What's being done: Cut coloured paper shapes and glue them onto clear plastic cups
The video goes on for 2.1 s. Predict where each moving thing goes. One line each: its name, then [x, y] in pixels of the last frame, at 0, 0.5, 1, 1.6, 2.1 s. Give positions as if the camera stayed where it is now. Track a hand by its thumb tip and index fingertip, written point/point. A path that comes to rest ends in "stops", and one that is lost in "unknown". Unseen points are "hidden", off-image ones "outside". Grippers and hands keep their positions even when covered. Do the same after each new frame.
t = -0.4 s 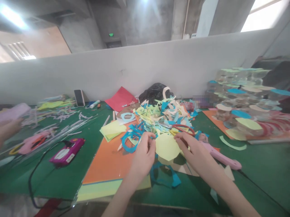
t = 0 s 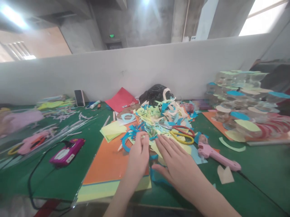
right hand: [153, 164]/[156, 140] [153, 163]/[158, 139] [151, 167]/[159, 140] [154, 165]/[159, 141] [158, 163]/[163, 140]

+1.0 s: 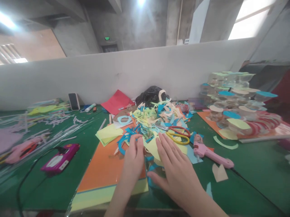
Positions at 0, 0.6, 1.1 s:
right hand: [147, 170]/[155, 142] [150, 167]/[155, 143] [154, 165]/[158, 142]

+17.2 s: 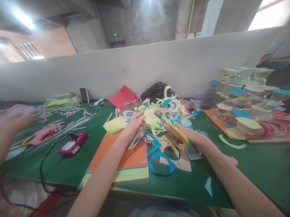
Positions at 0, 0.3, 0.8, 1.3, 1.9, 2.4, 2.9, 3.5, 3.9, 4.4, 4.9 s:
yellow paper circle: [150, 118] [151, 117] [148, 114] [145, 114] [145, 114] [146, 116] [146, 116] [146, 116] [153, 116] [155, 117] [157, 119]
scissors with yellow and red handles: [173, 130] [173, 129] [173, 128] [173, 129] [172, 128] [173, 129] [174, 126] [170, 138] stops
left hand: [147, 116]/[150, 113] [149, 117]/[151, 114] [147, 115]/[147, 111] [145, 114]/[148, 113] [146, 114]/[148, 113] [146, 117]/[148, 112] [148, 116]/[148, 114] [153, 118]/[147, 111] [157, 116]/[153, 112] [158, 119]/[154, 112] [155, 116]/[155, 112]
right hand: [162, 126]/[175, 134] [160, 128]/[172, 134] [162, 125]/[173, 133] [161, 126]/[173, 135] [162, 125]/[175, 134] [162, 130]/[173, 135] [164, 122]/[172, 130] [164, 121]/[165, 124] [158, 121]/[161, 127] [160, 120]/[165, 128] [160, 119]/[165, 128]

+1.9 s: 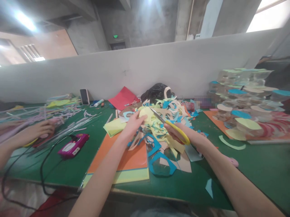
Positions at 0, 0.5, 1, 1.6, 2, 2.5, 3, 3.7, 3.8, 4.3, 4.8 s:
yellow paper circle: [145, 115] [146, 117] [147, 117] [147, 117] [153, 117] [156, 118] [157, 120] [157, 125] stops
clear plastic cup with yellow paper base: hidden hidden hidden hidden [153, 127] [155, 127] [156, 131] [158, 134] stops
scissors with yellow and red handles: [173, 129] [173, 130] [174, 127] [170, 139] stops
left hand: [147, 115]/[148, 114] [147, 118]/[149, 113] [148, 117]/[149, 115] [154, 119]/[147, 111] [157, 117]/[153, 113] [158, 120]/[154, 113] [155, 116]/[155, 113] [156, 122]/[159, 124] stops
right hand: [162, 126]/[176, 135] [162, 131]/[173, 136] [164, 123]/[172, 131] [164, 122]/[165, 125] [158, 122]/[161, 128] [160, 121]/[165, 129] [161, 120]/[165, 129] [160, 125]/[165, 133] [160, 125]/[165, 133] [161, 120]/[166, 129] [160, 121]/[166, 129]

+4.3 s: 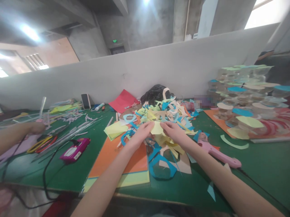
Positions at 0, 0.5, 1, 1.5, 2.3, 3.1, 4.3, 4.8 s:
yellow paper circle: [157, 128] [156, 128] [158, 126] [158, 124] [182, 103] [232, 61] [235, 51] [237, 51]
clear plastic cup with yellow paper base: [158, 137] [158, 137] [159, 135] [158, 134] [180, 112] [225, 72] [232, 59] [234, 59]
left hand: [155, 123]/[159, 125] [156, 122]/[159, 125] [159, 125]/[160, 125] [155, 119]/[157, 122] [152, 116]/[150, 127] [155, 119]/[153, 130] unknown
right hand: [159, 122]/[166, 131] [159, 123]/[165, 130] [161, 121]/[167, 129] [162, 119]/[168, 129] [186, 97]/[195, 109] [238, 59]/[243, 65] [240, 45]/[239, 48] unknown

